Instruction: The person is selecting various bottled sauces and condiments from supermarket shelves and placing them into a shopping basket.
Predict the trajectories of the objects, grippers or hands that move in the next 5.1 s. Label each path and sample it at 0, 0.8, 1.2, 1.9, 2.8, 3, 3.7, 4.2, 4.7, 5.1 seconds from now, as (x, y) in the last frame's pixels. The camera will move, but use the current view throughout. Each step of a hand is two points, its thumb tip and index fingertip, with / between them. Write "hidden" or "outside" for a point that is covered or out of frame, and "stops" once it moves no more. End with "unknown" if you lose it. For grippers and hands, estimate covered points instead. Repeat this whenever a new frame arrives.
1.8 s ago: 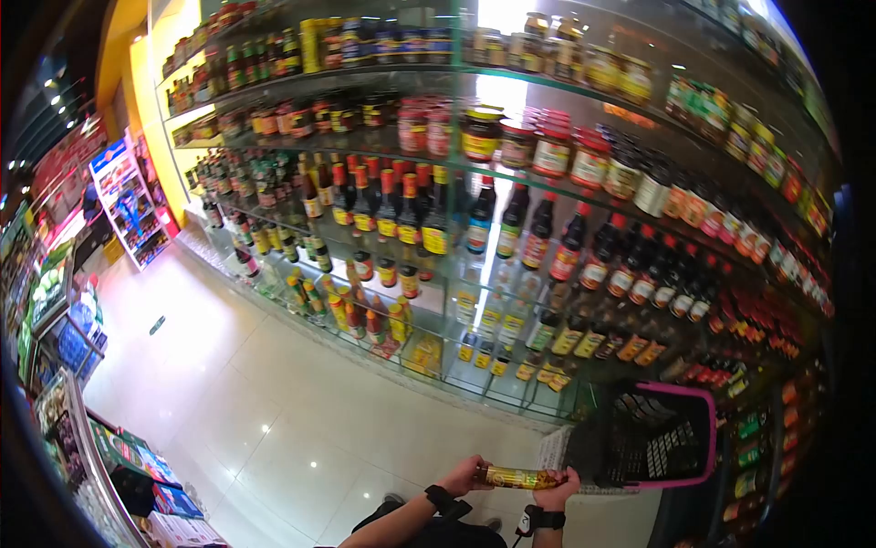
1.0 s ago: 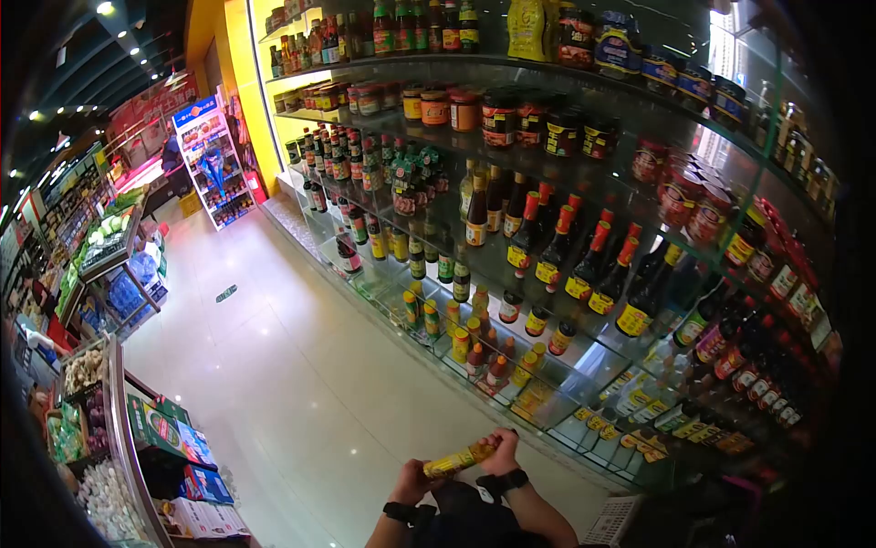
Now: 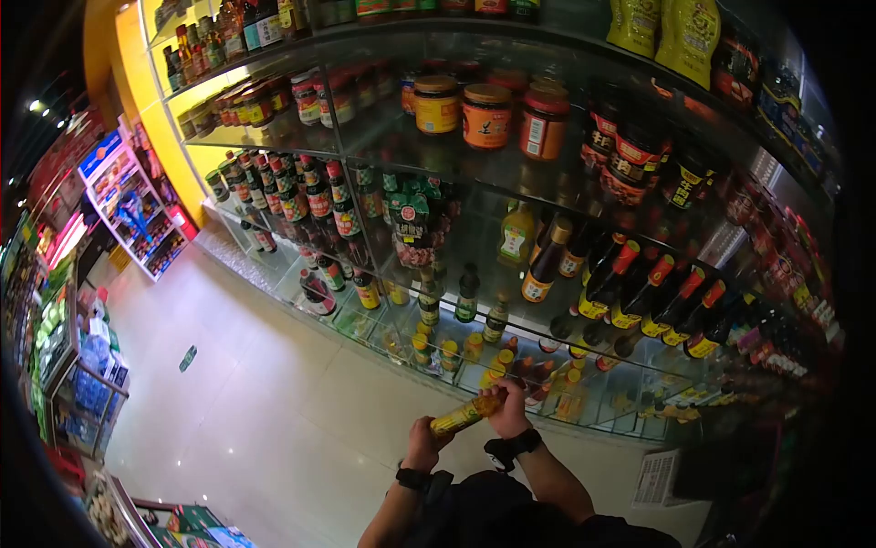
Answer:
yellow-label oil bottle with red cap: (465, 414) (448, 287) (452, 253) (458, 208) (459, 207) stops
left hand: (451, 431)/(439, 421) (411, 305)/(427, 306) (429, 250)/(445, 256) (444, 225)/(450, 224) (445, 219)/(451, 220) (445, 221)/(450, 222) (429, 244)/(440, 245) (406, 321)/(412, 327) (489, 393)/(494, 402) (582, 477)/(582, 485)
right hand: (500, 378)/(503, 384) (439, 243)/(446, 238) (448, 204)/(452, 204) (446, 173)/(453, 171) (444, 166)/(452, 161) (447, 166)/(462, 154) (453, 216)/(471, 189) (456, 351)/(450, 348) (519, 431)/(514, 426) (600, 518)/(600, 515)

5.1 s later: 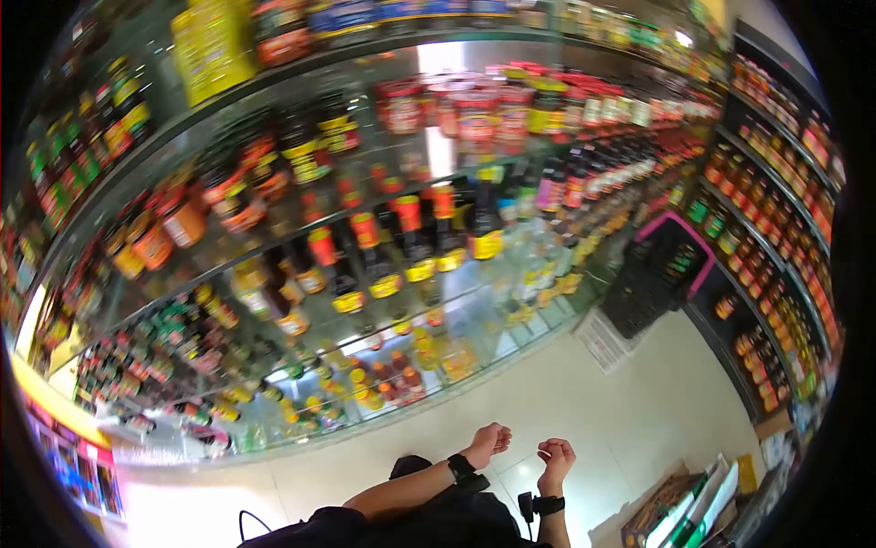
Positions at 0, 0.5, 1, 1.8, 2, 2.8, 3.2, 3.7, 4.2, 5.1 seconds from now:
orange-and-yellow-label bottle with red cap: hidden hidden hidden (646, 254) (646, 254) (644, 258) (643, 260) (680, 206) (686, 230) (691, 269)
left hand: (499, 423)/(507, 429) (602, 399)/(604, 406) (666, 328)/(669, 333) (654, 259)/(656, 261) (642, 251)/(646, 253) (653, 273)/(653, 275) (655, 261)/(656, 261) (663, 238)/(662, 242) (678, 236)/(680, 239) (693, 272)/(691, 275)
right hand: (552, 441)/(549, 439) (623, 446)/(621, 444) (690, 373)/(688, 373) (690, 263)/(688, 262) (673, 254)/(671, 255) (631, 263)/(628, 262) (641, 253)/(643, 255) (681, 191)/(681, 195) (689, 204)/(689, 207) (687, 245)/(687, 249)

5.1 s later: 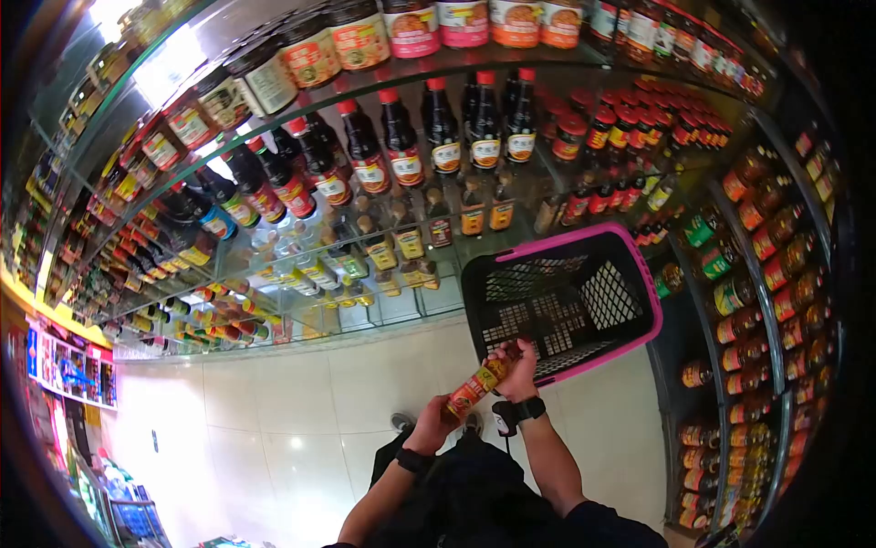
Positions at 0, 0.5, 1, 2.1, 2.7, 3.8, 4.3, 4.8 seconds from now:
orange-and-yellow-label bottle with red cap: (479, 385) (392, 399) (268, 416) (133, 375) (96, 323) (91, 277) (84, 280) (94, 275)
left hand: (455, 397)/(464, 396) (386, 423)/(377, 410) (256, 431)/(262, 427) (142, 395)/(139, 392) (104, 343)/(100, 334) (97, 285)/(100, 283) stops
right hand: (520, 337)/(508, 345) (422, 349)/(415, 357) (282, 376)/(285, 383) (127, 354)/(129, 357) (88, 307)/(92, 308) (84, 271)/(86, 272) (83, 272)/(83, 263) (95, 275)/(98, 269)

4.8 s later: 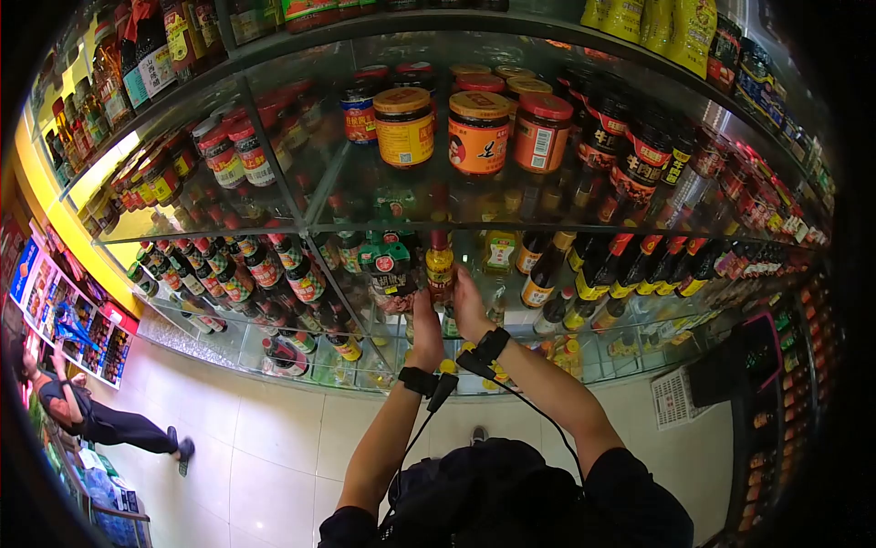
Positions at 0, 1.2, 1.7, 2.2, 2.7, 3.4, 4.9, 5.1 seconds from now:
dark bottle with gold cap and pale label: (487, 320) (487, 320) (488, 323) (521, 372) (523, 408) (538, 434) (718, 471) (737, 445)
dark bottle with gold cap and green-edged label: (408, 330) (408, 330) (408, 330) (400, 340) (396, 330) (476, 401) (720, 408) (738, 387)
left hand: (426, 292)/(437, 283) (432, 379)/(440, 380) (454, 349)/(460, 349) (429, 315)/(404, 314) (416, 316)/(413, 317) (515, 377)/(510, 373) (758, 381)/(758, 380) (774, 358)/(773, 357)
right hand: (460, 269)/(445, 256) (536, 323)/(552, 314) (484, 306)/(489, 303) (530, 339)/(533, 334) (534, 378)/(539, 377) (575, 413)/(578, 414) (756, 441)/(758, 442) (772, 415)/(773, 416)

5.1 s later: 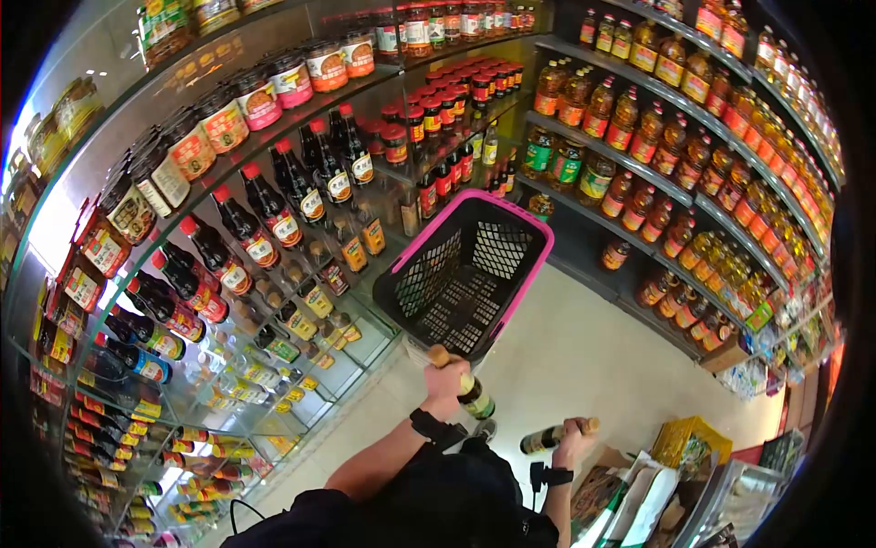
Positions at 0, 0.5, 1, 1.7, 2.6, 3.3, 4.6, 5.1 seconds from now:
dark bottle with gold cap and pale label: (553, 437) (586, 284) (498, 224) (463, 267) (457, 274) (464, 294) (461, 315) (475, 308)
dark bottle with gold cap and green-edged label: (464, 386) (451, 270) (441, 272) (438, 306) (440, 317) (446, 315) (455, 335) (464, 329)
left hand: (464, 355)/(460, 355) (453, 246)/(450, 248) (435, 255)/(433, 258) (434, 295)/(431, 303) (445, 309)/(436, 315) (447, 315)/(445, 316) (459, 333)/(454, 339) (454, 313)/(458, 317)
right hand: (569, 416)/(574, 416) (594, 257)/(597, 257) (492, 208)/(497, 211) (456, 267)/(461, 266) (455, 278)/(460, 276) (466, 297)/(470, 296) (461, 318)/(467, 319) (459, 298)/(465, 301)

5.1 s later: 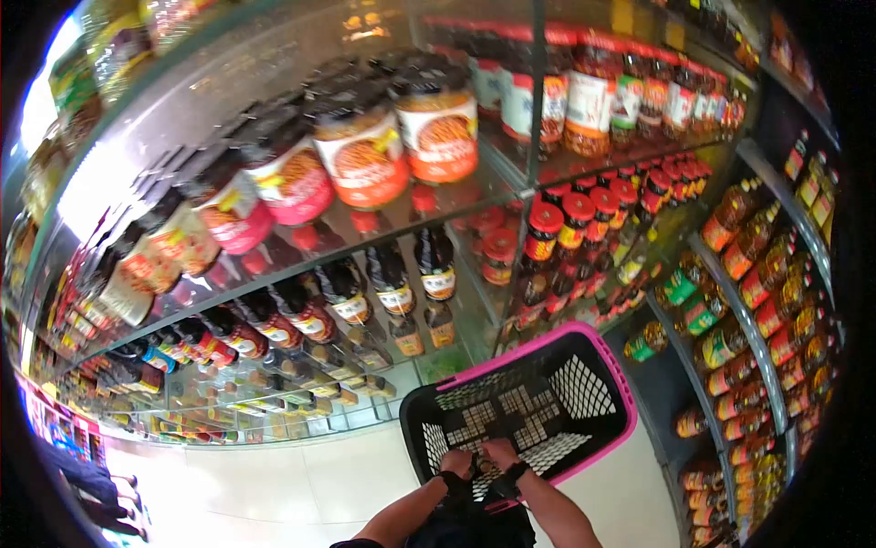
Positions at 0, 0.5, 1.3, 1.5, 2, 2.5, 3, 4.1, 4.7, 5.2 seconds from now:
left hand: (467, 449)/(468, 453) (475, 458)/(475, 457) (365, 484)/(370, 481) (319, 487)/(325, 485) (274, 487)/(280, 484) (191, 419)/(196, 416) (159, 359)/(154, 352) (170, 346)/(156, 336) (161, 359)/(149, 347) (143, 343)/(144, 344)
right hand: (479, 443)/(482, 448) (489, 460)/(491, 457) (452, 476)/(466, 462) (440, 476)/(456, 462) (366, 471)/(371, 458) (306, 424)/(306, 410) (264, 411)/(259, 399) (161, 350)/(171, 326) (152, 356)/(160, 333) (142, 351)/(151, 342)

